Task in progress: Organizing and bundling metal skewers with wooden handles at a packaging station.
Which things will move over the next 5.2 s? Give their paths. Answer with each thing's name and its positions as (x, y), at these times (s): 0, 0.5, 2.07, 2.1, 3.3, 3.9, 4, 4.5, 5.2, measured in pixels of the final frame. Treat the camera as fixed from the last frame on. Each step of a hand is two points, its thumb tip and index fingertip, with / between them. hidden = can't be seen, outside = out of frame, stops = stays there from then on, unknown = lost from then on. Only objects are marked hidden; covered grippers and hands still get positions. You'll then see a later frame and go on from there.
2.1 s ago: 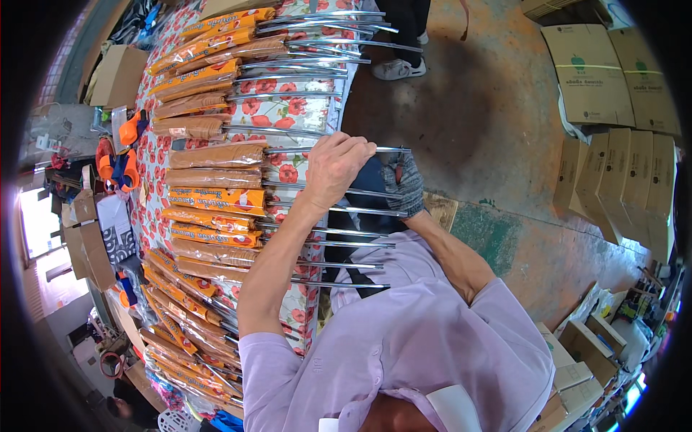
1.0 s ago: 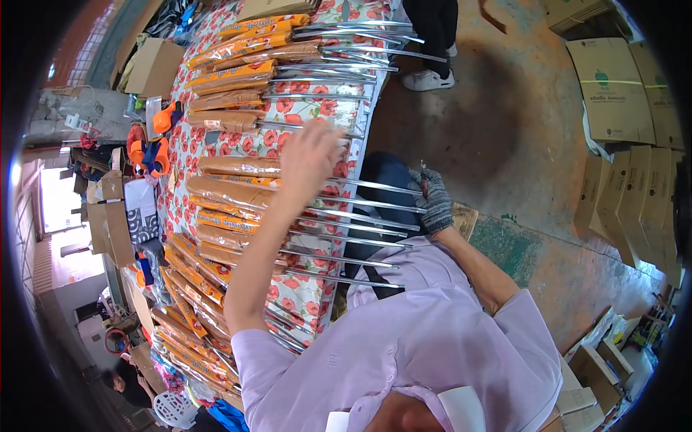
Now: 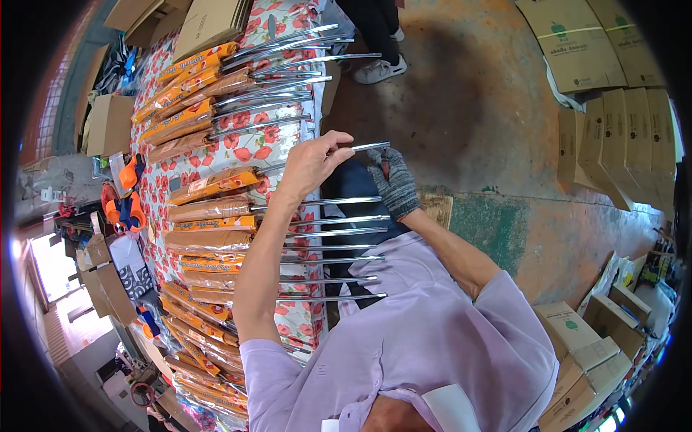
orange-wrapped metal skewer: (243, 178) (242, 176) (243, 180) (244, 181) (232, 229) (238, 206) stops
orange-wrapped metal skewer: (200, 140) (200, 140) (200, 140) (200, 140) (200, 140) (219, 149) (227, 157) (235, 163) (236, 162)
red-handled pliers: (385, 167) (382, 167) (390, 170) (390, 170) (406, 172) (380, 156) (378, 155) (374, 156) (371, 157)
left hand: (349, 152)/(345, 147) (346, 154)/(343, 151) (358, 160)/(356, 156) (358, 160)/(356, 156) (348, 244)/(337, 236) (300, 137)/(300, 125) (317, 138)/(317, 128) (329, 144)/(326, 135) (336, 145)/(335, 133)
right hand: (370, 168)/(372, 151) (366, 169)/(377, 148) (374, 169)/(381, 149) (374, 169)/(381, 149) (390, 180)/(390, 165) (371, 164)/(372, 149) (367, 162)/(367, 146) (357, 157)/(362, 139) (354, 157)/(366, 138)

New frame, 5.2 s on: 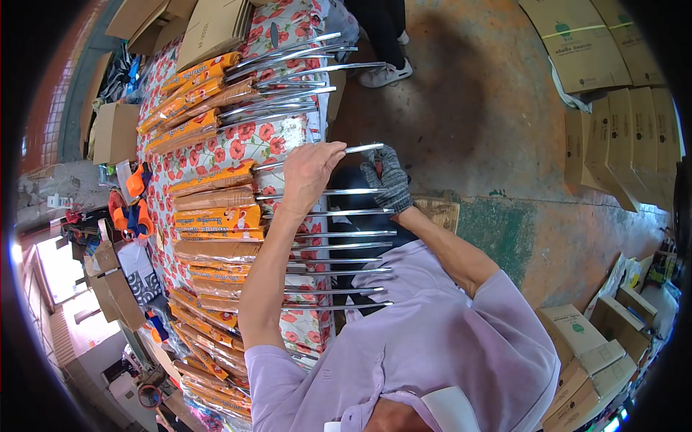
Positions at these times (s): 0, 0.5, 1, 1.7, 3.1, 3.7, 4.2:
orange-wrapped metal skewer: (243, 173) (242, 174) (240, 170) (237, 167) (253, 243) hidden hidden
red-handled pliers: (378, 166) (375, 168) (372, 167) (379, 153) (306, 175) (244, 155) (242, 176)
large bundle of orange-wrapped skewers: (232, 268) (232, 268) (232, 268) (232, 268) (232, 268) (248, 255) (242, 252)
left hand: (343, 157)/(342, 145) (340, 157)/(336, 150) (337, 157)/(335, 152) (338, 147)/(335, 141) (349, 272)/(354, 253) (235, 288)/(235, 288) (217, 270)/(216, 275)
right hand: (361, 166)/(373, 147) (359, 169)/(371, 147) (354, 169)/(366, 146) (359, 157)/(374, 132) (318, 178)/(320, 159) (271, 138)/(277, 124) (225, 229)/(218, 186)

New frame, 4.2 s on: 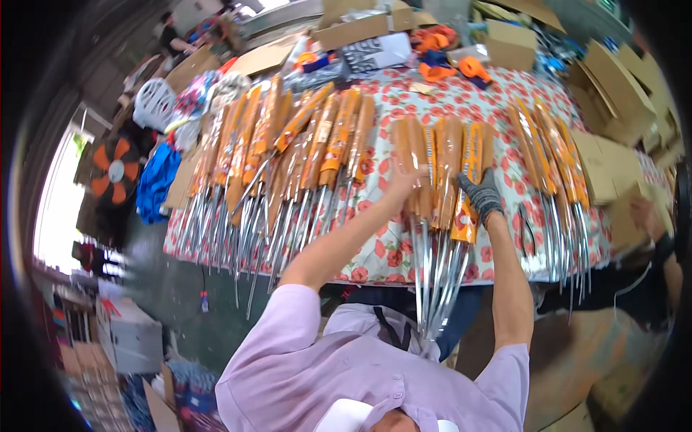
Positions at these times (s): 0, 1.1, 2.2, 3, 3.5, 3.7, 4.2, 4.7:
large bundle of orange-wrapped skewers: (446, 200) (246, 146) (259, 141) (287, 141) (287, 141) (287, 141) hidden hidden
small bundle of orange-wrapped skewers: (557, 178) (557, 178) (557, 178) (557, 178) (557, 178) (557, 178) (552, 193) (524, 192)
left hand: (425, 166)/(410, 157) (245, 134)/(233, 109) (217, 145)/(214, 140) (200, 123)/(195, 113) (443, 152)/(466, 129) (531, 178)/(552, 162) (579, 202)/(580, 188) (551, 194)/(550, 177)
right hand: (458, 177)/(488, 169) (260, 147)/(298, 118) (209, 155)/(216, 134) (502, 238)/(506, 233) (520, 235)/(523, 230) (520, 230)/(520, 229) (512, 242)/(520, 238) (502, 248)/(511, 251)

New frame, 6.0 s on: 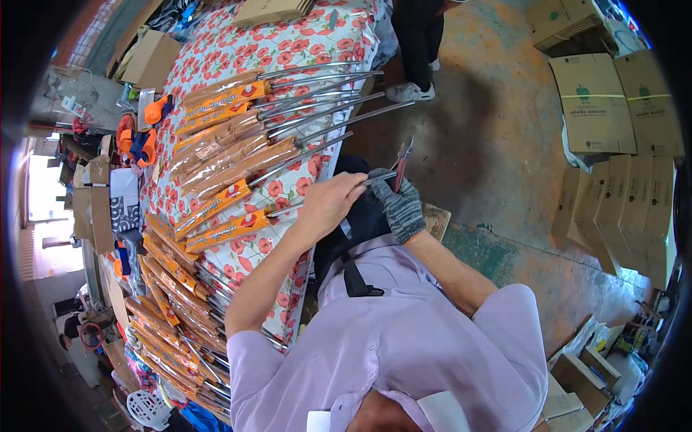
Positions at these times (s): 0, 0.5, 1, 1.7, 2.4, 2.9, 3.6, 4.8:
red-handled pliers: (402, 165) (403, 204) (391, 205) (392, 206) (392, 211) (402, 192) (384, 192) (385, 206)
orange-wrapped metal skewer: (238, 192) (238, 192) (238, 192) (238, 192) (238, 192) (239, 194) (250, 201) (245, 210)
left hand: (362, 191)/(361, 179) (360, 191)/(363, 182) (359, 196)/(377, 178) (361, 201)/(374, 183) (361, 206)/(372, 189) (322, 170)/(320, 161) (341, 182)/(337, 177) (339, 200)/(339, 193)
right hand: (379, 180)/(376, 172) (389, 217)/(401, 185) (377, 218)/(389, 180) (379, 218)/(385, 191) (379, 218)/(382, 200) (390, 205)/(398, 182) (373, 200)/(381, 175) (381, 207)/(383, 188)

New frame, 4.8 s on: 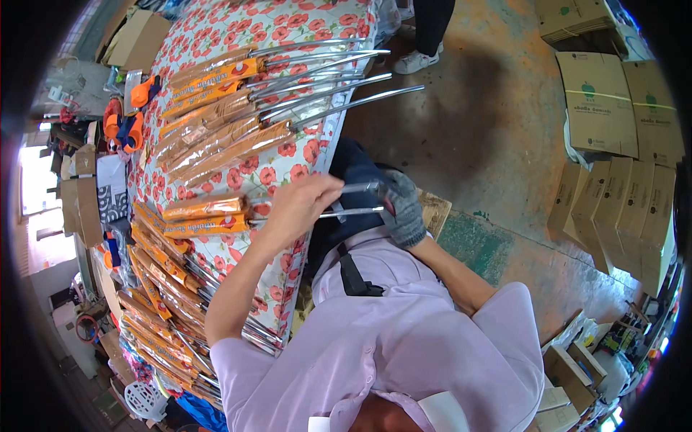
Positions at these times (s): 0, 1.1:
red-handled pliers: (387, 199) (403, 178)
orange-wrapped metal skewer: (272, 135) (254, 176)
left hand: (338, 191)/(339, 183) (369, 165)/(373, 154)
right hand: (382, 197)/(385, 177) (388, 182)/(405, 155)

